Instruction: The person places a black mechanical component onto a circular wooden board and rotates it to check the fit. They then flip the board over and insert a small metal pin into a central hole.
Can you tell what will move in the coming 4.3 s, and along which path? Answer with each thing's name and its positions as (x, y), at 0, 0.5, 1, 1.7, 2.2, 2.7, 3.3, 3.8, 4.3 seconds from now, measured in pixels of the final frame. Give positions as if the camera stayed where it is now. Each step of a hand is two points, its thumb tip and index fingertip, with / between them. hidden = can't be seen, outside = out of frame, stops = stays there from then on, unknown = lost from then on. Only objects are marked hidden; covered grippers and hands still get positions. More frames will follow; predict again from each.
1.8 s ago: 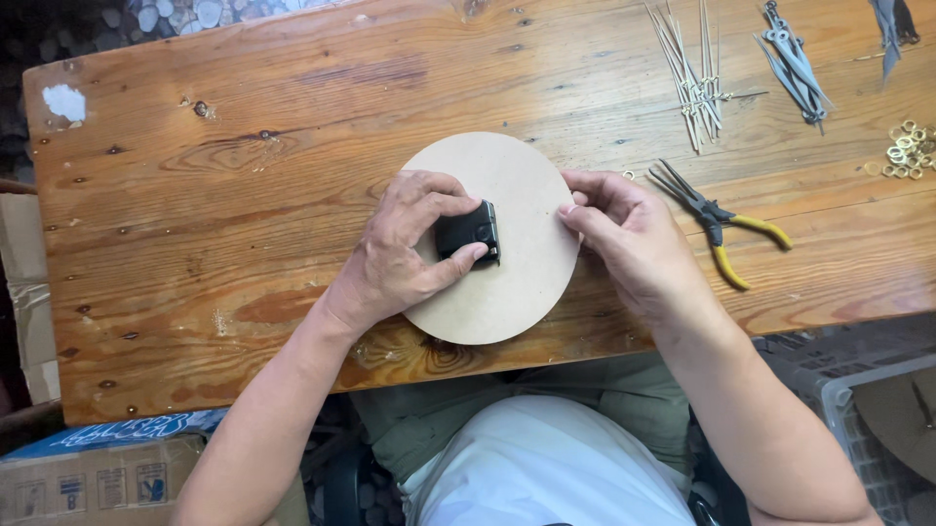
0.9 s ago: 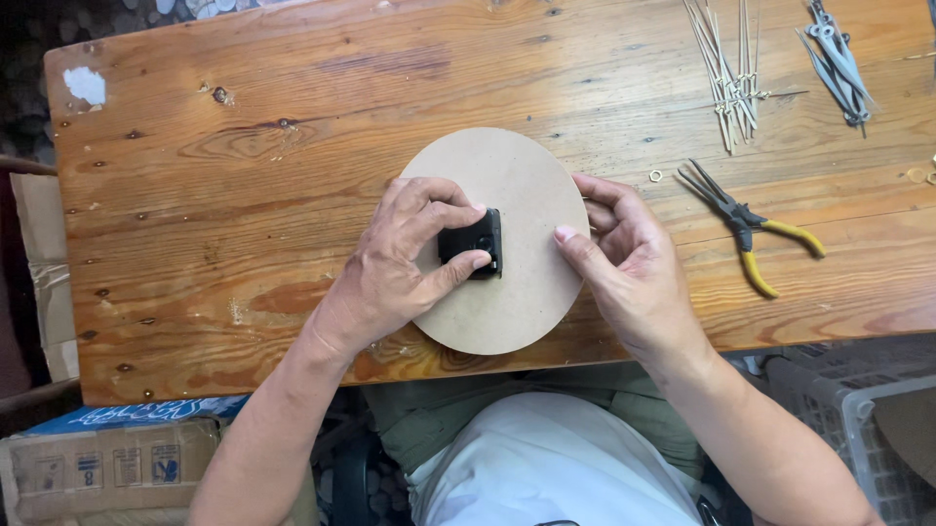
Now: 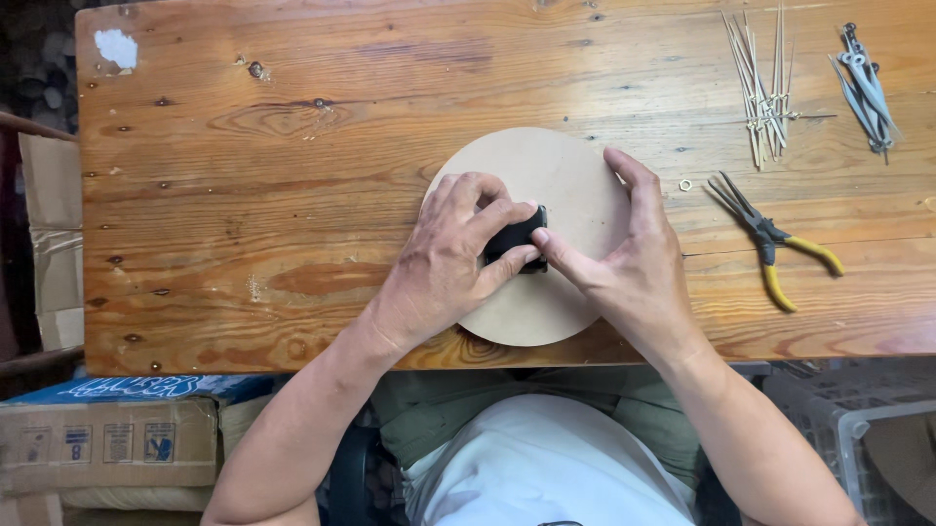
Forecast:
round wooden board: (525, 237) (525, 233) (537, 217) (536, 208) (532, 208) (527, 214) (529, 221) (533, 193) (546, 201)
black clock mechanism: (515, 240) (512, 241) (535, 230) (539, 215) (539, 215) (544, 216) (532, 234) (534, 210) (539, 224)
left hand: (536, 250)/(529, 213) (491, 242)/(415, 145) (498, 208)/(484, 162) (491, 190)/(479, 156) (485, 188)/(483, 160) (475, 182)/(480, 154) (476, 179)/(493, 152) (462, 177)/(468, 145) (509, 226)/(468, 165)
right hand: (541, 240)/(609, 154) (542, 242)/(615, 150) (569, 226)/(621, 115) (504, 253)/(576, 179) (519, 244)/(560, 178) (551, 253)/(554, 173) (544, 264)/(525, 206) (578, 250)/(690, 130) (566, 262)/(681, 147)

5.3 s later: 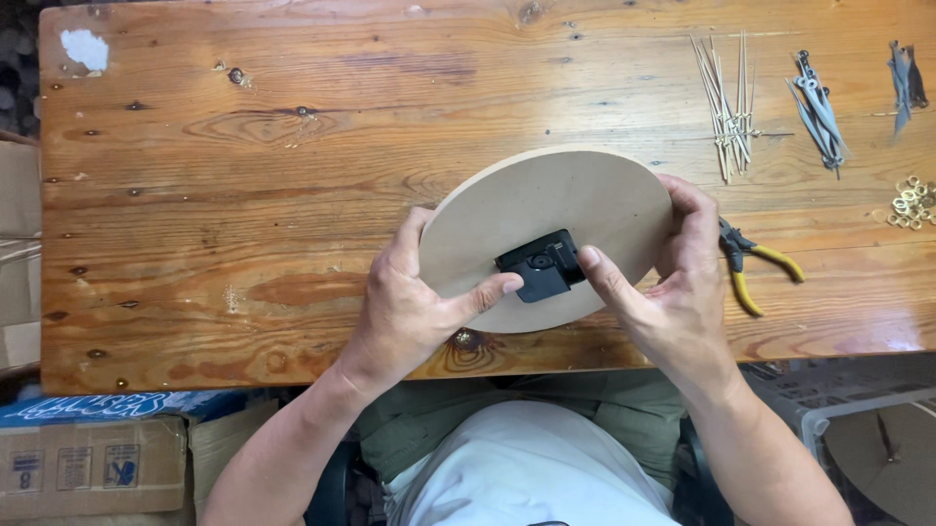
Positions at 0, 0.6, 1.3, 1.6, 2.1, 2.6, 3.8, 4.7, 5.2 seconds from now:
round wooden board: (546, 238) (557, 242) (579, 247) (575, 256) (561, 253) (559, 253) (559, 259) (554, 237) (555, 237)
black clock mechanism: (540, 266) (547, 270) (561, 267) hidden hidden hidden hidden hidden hidden
left hand: (513, 287)/(457, 225) (525, 287)/(464, 237) (535, 280)/(475, 261) (522, 276)/(478, 267) (516, 276)/(467, 266) (513, 278)/(469, 264) (523, 292)/(506, 298) (541, 274)/(538, 262) (527, 288)/(531, 264)
right hand: (589, 252)/(650, 182) (600, 262)/(662, 205) (569, 276)/(678, 230) (581, 268)/(677, 216) (605, 259)/(654, 226) (601, 268)/(646, 222) (619, 257)/(623, 252) (586, 342)/(577, 251) (576, 344)/(576, 254)

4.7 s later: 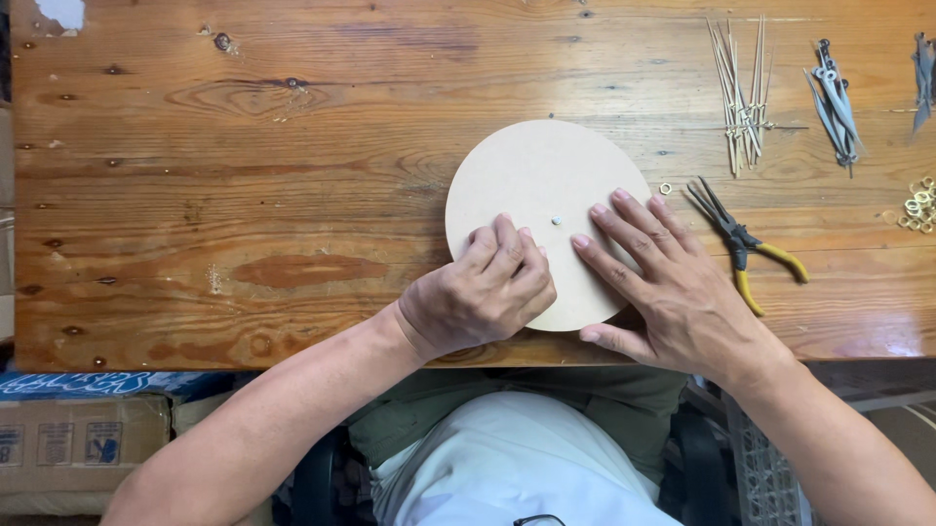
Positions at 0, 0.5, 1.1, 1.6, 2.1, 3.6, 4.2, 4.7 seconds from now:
left hand: (537, 264)/(535, 251) (522, 277)/(527, 253) (540, 260)/(539, 238) (537, 257)/(535, 239) (534, 269)/(555, 237) (548, 273)/(557, 239) (553, 272)/(558, 236) (554, 272)/(559, 231)
right hand: (580, 336)/(576, 241) (571, 337)/(575, 243) (570, 316)/(566, 241) (563, 311)/(566, 242) (564, 309)/(566, 239) (884, 233)/(901, 219) (679, 194)/(690, 182) (673, 196)/(680, 186)

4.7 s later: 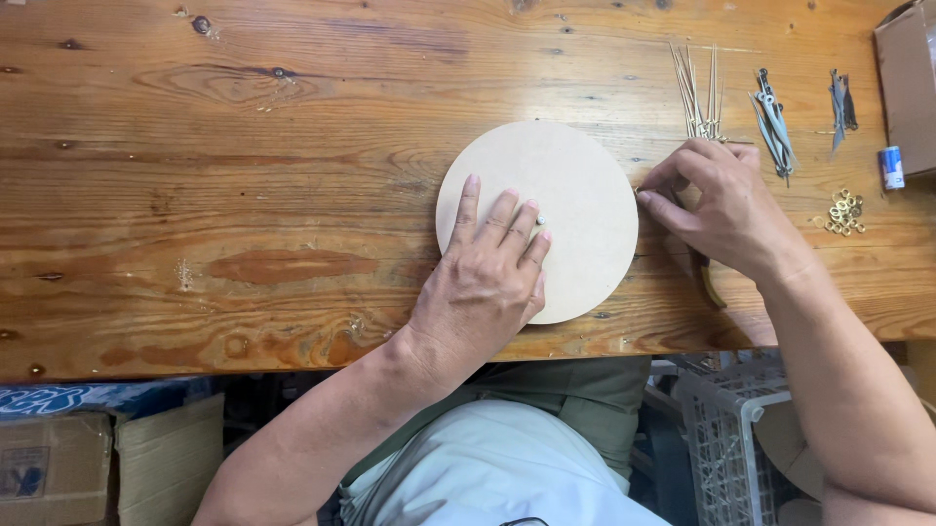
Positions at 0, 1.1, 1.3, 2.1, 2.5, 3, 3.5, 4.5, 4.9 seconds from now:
small brass nut: (638, 191) (542, 221) (538, 223) hidden hidden hidden hidden hidden hidden
left hand: (542, 269)/(546, 230) (544, 268)/(537, 227) (545, 275)/(543, 216) (528, 263)/(546, 226) (532, 260)/(544, 234) (529, 256)/(547, 225) (536, 264)/(550, 226) stops
right hand: (643, 201)/(650, 193) (558, 229)/(548, 222) (559, 216)/(553, 210) (545, 226)/(551, 224) (548, 229)/(551, 223) (551, 231)/(550, 221) (542, 238)/(542, 230) (546, 235)/(537, 221) (553, 222)/(578, 226)

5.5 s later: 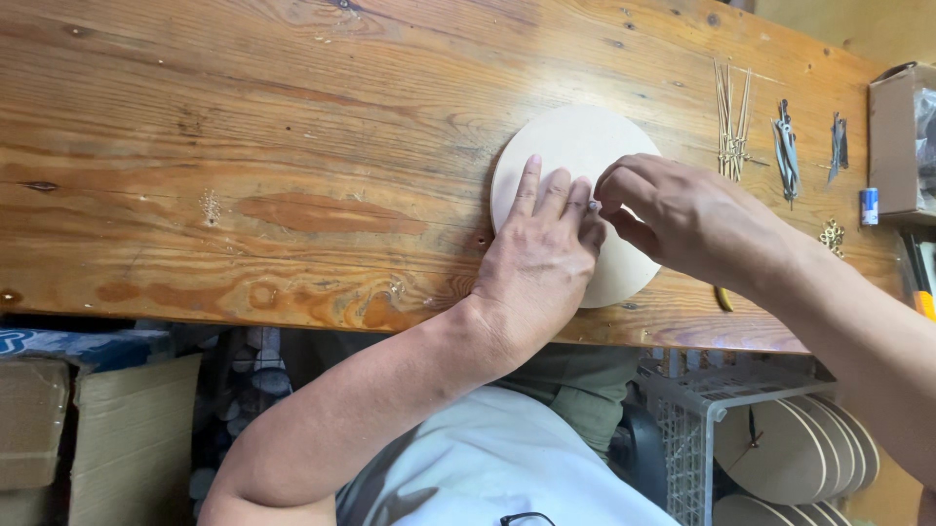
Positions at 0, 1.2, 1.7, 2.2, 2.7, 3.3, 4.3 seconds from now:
left hand: (589, 243)/(596, 209) (585, 246)/(585, 225) (585, 241)/(594, 214) (581, 249)/(594, 210) (585, 249)/(594, 212) (587, 249)/(590, 224) (588, 247)/(592, 216)

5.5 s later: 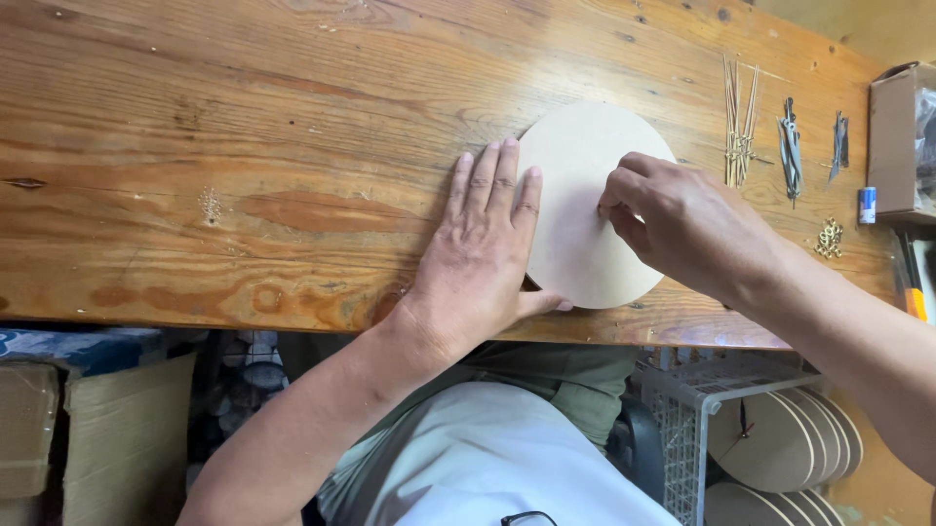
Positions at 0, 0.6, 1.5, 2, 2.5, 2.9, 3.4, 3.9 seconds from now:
round wooden board: (597, 205) (596, 201) (603, 193) (603, 185) (603, 179) (606, 178) (599, 183) (599, 185)
left hand: (569, 303)/(533, 168) (599, 312)/(535, 216) (516, 183)/(520, 170) (548, 134)/(513, 105) (562, 261)/(536, 245) (560, 153)/(532, 126) (556, 201)/(516, 191) (554, 202)/(515, 195)
right hand: (612, 207)/(606, 210) (611, 207)/(621, 209) (618, 199)/(633, 203) (620, 191)/(630, 191) (623, 182)/(629, 183) (624, 182)/(629, 187) (611, 187)/(621, 189) (624, 191)/(628, 179)

